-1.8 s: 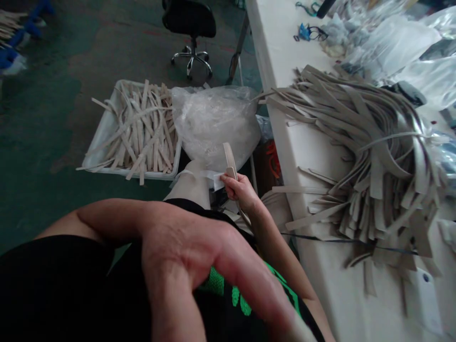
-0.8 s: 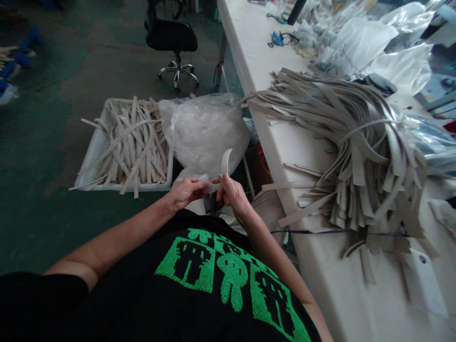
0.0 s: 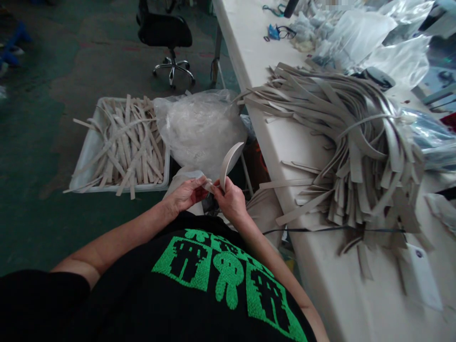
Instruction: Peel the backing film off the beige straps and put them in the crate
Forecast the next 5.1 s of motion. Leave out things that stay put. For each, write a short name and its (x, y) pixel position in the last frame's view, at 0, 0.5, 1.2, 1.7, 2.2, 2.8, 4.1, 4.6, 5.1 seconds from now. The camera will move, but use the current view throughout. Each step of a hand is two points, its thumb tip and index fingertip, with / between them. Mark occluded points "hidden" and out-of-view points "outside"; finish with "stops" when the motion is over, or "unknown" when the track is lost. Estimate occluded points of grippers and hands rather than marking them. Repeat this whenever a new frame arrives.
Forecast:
beige strap: (227, 161) (228, 159) (226, 173) (229, 165) (222, 165) (224, 152) (227, 165) (233, 152) (218, 172)
beige strap: (211, 187) (209, 186) (211, 189) (205, 187) (195, 176) (193, 165) (209, 186) (168, 153) (193, 190)
clear plastic film strip: (198, 178) (197, 178) (189, 175) (182, 172) (173, 163) (173, 157) (191, 178) (120, 115) (176, 184)
left hand: (207, 176)/(204, 182) (202, 174)/(202, 179) (201, 179)/(199, 181) (201, 181)/(201, 180) (202, 180)/(204, 181) (207, 176)/(210, 177) (204, 181)/(203, 181) (198, 180)/(198, 175) (209, 199)/(208, 200)
right hand: (213, 187)/(214, 188) (214, 187)/(215, 188) (219, 190)/(214, 185) (220, 191)/(214, 183) (215, 188)/(211, 179) (216, 183)/(213, 172) (220, 189)/(216, 176) (218, 193)/(213, 178) (215, 202)/(210, 186)

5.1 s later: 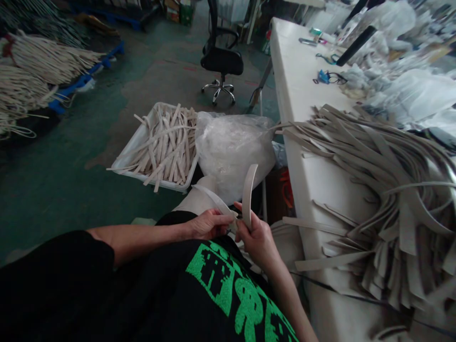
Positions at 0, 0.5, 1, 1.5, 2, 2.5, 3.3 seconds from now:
beige strap: (248, 194) (250, 191) (252, 193) (259, 207) (256, 197) (250, 191) (293, 192)
beige strap: (219, 203) (227, 203) (228, 200) (225, 210) (225, 207) (229, 213) (214, 240)
clear plastic film strip: (207, 193) (220, 195) (220, 190) (214, 197) (216, 199) (218, 201) (200, 215)
left hand: (234, 217)/(231, 218) (237, 214)/(232, 212) (237, 212)/(233, 213) (232, 217)/(224, 218) (235, 219)/(230, 220) (237, 223)/(231, 223) (216, 165)/(219, 167)
right hand: (238, 222)/(235, 205) (239, 219)/(236, 203) (241, 217)/(237, 201) (249, 238)/(242, 217) (247, 218)/(241, 205) (241, 237)/(236, 231) (274, 210)/(260, 210)

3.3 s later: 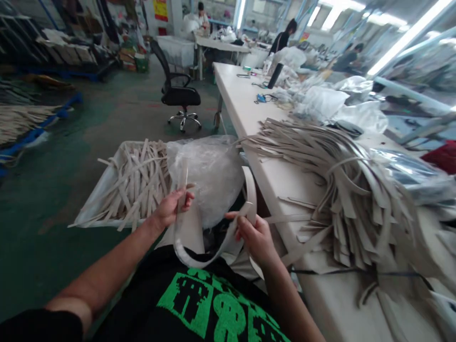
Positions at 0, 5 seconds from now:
beige strap: (196, 263) (141, 194)
left hand: (186, 188)/(190, 189) (150, 170)/(138, 170)

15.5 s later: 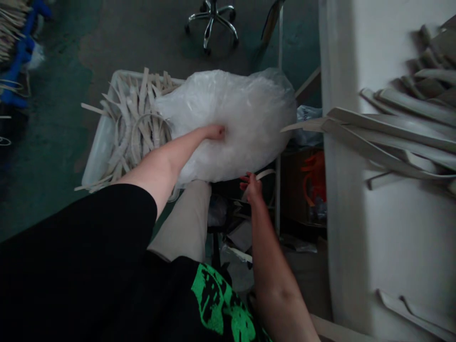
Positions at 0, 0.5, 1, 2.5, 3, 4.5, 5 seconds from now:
beige strap: (258, 178) (259, 188) (257, 214) (221, 225) (202, 227) (284, 334) (235, 325)
large clear plastic bag of film: (228, 123) (225, 136) (217, 133) stops
clear plastic film strip: hidden hidden hidden (155, 222) (180, 253) (129, 339) (200, 306)
left hand: (222, 142)/(226, 138) (181, 171)/(181, 168) (191, 188)/(188, 183) (164, 215)/(155, 220) (188, 289)/(185, 281) outside/(119, 307) (181, 301)/(185, 295)
right hand: (253, 173)/(247, 175) (248, 182)/(242, 184) (244, 206)/(239, 202) (200, 227)/(198, 229) (188, 224)/(188, 229) (233, 326)/(241, 286) (184, 328)/(197, 294)

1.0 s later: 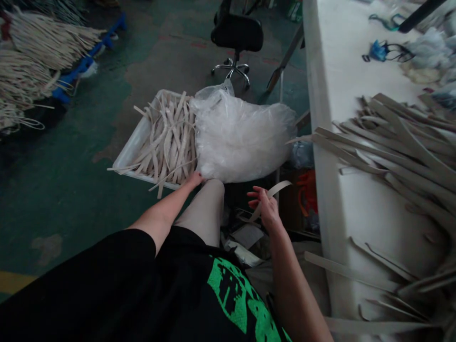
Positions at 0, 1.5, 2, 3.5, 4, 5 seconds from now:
beige strap: (269, 195) (244, 197) (229, 197) (298, 225) (270, 220) (272, 205)
clear plastic film strip: hidden (191, 192) (213, 212) (204, 228) (239, 230) (213, 208)
left hand: (210, 180)/(207, 177) (200, 187)/(192, 190) (223, 230)/(217, 231) (194, 214)/(204, 204) (219, 235)/(219, 237) (221, 201)/(214, 207)
right hand: (261, 186)/(255, 188) (227, 198)/(224, 200) (220, 193)/(217, 200) (271, 217)/(269, 214) (243, 217)/(242, 215) (276, 213)/(262, 203)

